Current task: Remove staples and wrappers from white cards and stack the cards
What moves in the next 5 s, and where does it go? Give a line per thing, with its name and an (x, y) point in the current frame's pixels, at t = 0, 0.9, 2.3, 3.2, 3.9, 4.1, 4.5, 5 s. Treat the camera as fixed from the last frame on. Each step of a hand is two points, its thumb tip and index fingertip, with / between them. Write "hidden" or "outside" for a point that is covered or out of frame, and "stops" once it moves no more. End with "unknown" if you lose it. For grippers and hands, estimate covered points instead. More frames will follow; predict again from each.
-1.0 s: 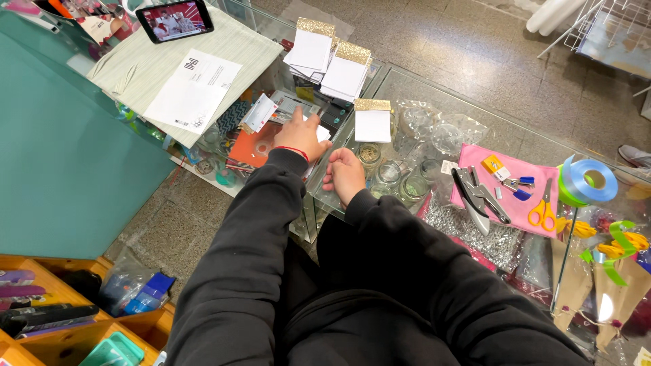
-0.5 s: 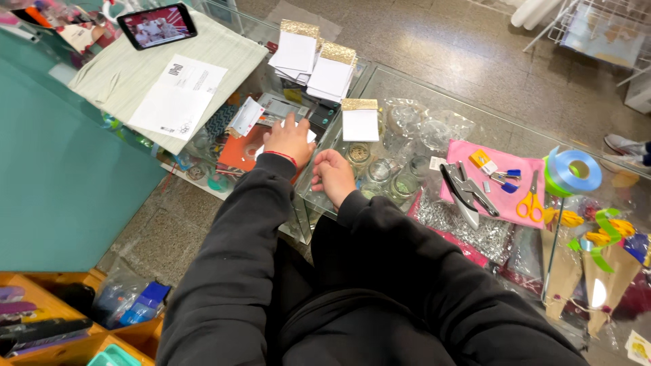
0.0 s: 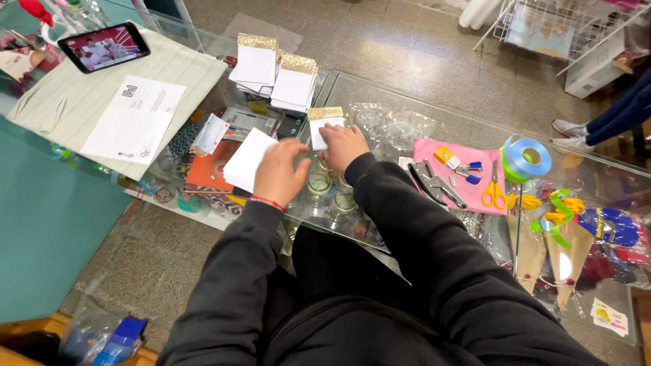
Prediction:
white card bundle with gold glitter wrapper: (327, 128) (330, 156) (353, 175) (349, 162) (342, 183) (347, 184) (362, 169) (361, 172)
single white card: hidden hidden hidden hidden hidden (344, 187) (279, 145) (257, 155)
left hand: (307, 161)/(307, 151) (315, 167)/(300, 147) (341, 190)/(341, 171) (325, 176)/(324, 176) (298, 166)/(330, 178) (327, 181)/(330, 187) (258, 149)/(261, 158) (235, 160)/(228, 163)
right hand: (322, 153)/(319, 130) (348, 153)/(337, 152) (354, 159)/(352, 165) (362, 156)/(359, 167) (364, 171)/(353, 153) (357, 170)/(357, 150) (379, 156)/(380, 145) (377, 160)/(377, 148)

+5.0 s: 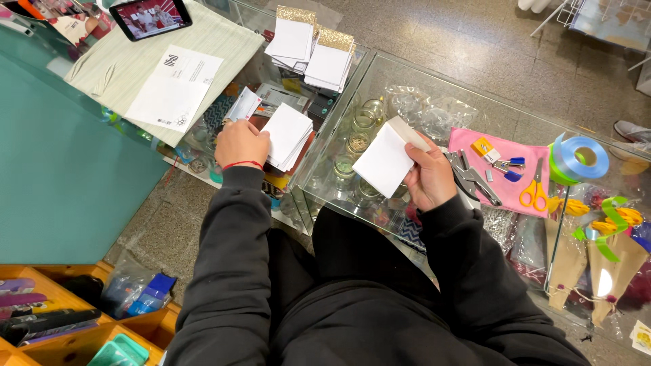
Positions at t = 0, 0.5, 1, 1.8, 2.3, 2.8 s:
white card bundle with gold glitter wrapper: (390, 157) (377, 148) (367, 149) (356, 196) (364, 181) (369, 180)
left hand: (264, 134)/(257, 138) (354, 166)/(358, 168) (353, 161)/(355, 161) (356, 177)/(353, 187) (361, 178)/(358, 185) (354, 161)/(360, 173)
right hand: (408, 145)/(410, 133) (400, 156)/(402, 142) (376, 176)/(379, 140) (360, 175)/(353, 167) (366, 165)/(371, 173) (374, 169)/(371, 151)

